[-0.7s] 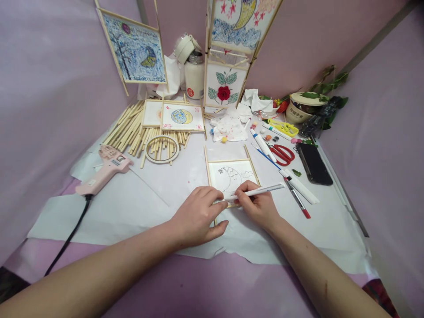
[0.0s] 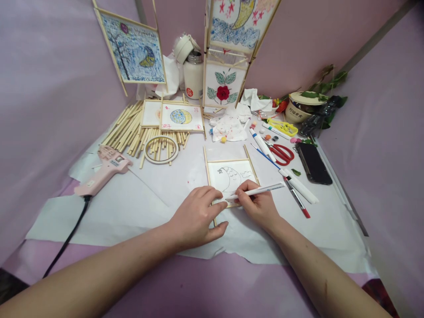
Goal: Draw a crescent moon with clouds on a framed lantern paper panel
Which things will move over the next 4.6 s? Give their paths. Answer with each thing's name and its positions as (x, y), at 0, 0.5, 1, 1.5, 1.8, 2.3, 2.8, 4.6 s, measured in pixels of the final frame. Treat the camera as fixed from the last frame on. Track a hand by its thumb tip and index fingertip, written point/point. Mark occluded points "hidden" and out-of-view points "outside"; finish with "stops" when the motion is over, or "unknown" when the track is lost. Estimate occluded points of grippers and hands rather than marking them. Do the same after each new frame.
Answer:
white pen: (254, 192) (254, 191) (254, 191) (256, 190) (258, 191) (284, 190) (261, 183) hidden
wood-framed paper panel with moon outline sketch: (233, 183) (232, 183) (232, 183) (232, 183) (232, 183) (235, 183) (233, 183) (245, 189)
left hand: (225, 222)/(228, 207) (225, 222)/(228, 207) (226, 222)/(227, 207) (225, 222)/(227, 207) (226, 221)/(228, 207) (217, 207)/(221, 196) (215, 204)/(222, 189) (226, 225)/(230, 205)
right hand: (239, 191)/(239, 198) (237, 192)/(238, 198) (237, 191)/(238, 197) (240, 190)/(241, 198) (241, 190)/(242, 198) (262, 178)/(258, 175) (252, 180)/(249, 171) unknown

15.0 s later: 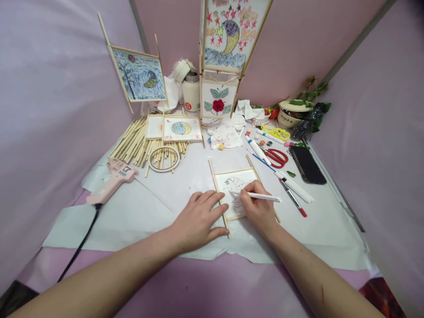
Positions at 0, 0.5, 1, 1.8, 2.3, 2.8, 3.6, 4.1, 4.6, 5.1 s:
white pen: (256, 195) (252, 196) (250, 197) (250, 197) (248, 196) (270, 194) (278, 181) (272, 182) (269, 184) (269, 185)
left hand: (230, 233)/(229, 208) (230, 233)/(229, 208) (230, 232)/(229, 208) (230, 233)/(229, 208) (230, 232)/(229, 208) (229, 232)/(228, 208) (230, 238)/(237, 224) (227, 231)/(236, 223) (235, 249)/(238, 251) (275, 255)/(267, 206)
right hand: (243, 191)/(247, 197) (240, 192)/(244, 198) (237, 194)/(241, 199) (237, 195)/(240, 199) (237, 193)/(240, 198) (258, 186)/(258, 184) (270, 172)/(265, 167) (264, 174)/(260, 169) (262, 177)/(257, 170) (259, 182)/(256, 171)

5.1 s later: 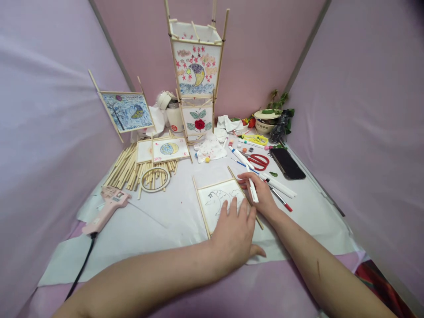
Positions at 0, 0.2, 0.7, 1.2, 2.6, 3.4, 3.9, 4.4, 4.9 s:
white pen: (252, 188) (255, 187) (258, 180) (250, 178) (249, 178) (250, 178) (250, 177) stops
left hand: (266, 253)/(253, 208) (260, 227)/(242, 193) (258, 231)/(245, 197) (258, 230)/(248, 201) stops
right hand: (243, 187)/(239, 177) (245, 182)/(240, 175) (246, 179)/(244, 178) (235, 181)/(237, 182) (238, 182)/(237, 183) stops

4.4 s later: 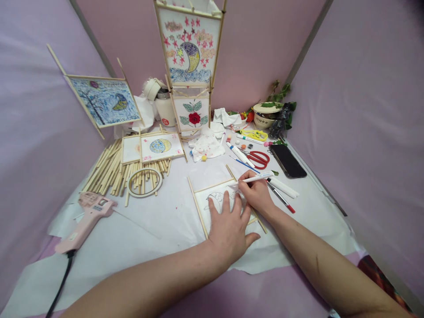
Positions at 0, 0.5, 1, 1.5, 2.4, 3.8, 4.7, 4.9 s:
white pen: (254, 178) (256, 178) (255, 178) (255, 178) (256, 180) (255, 186) stops

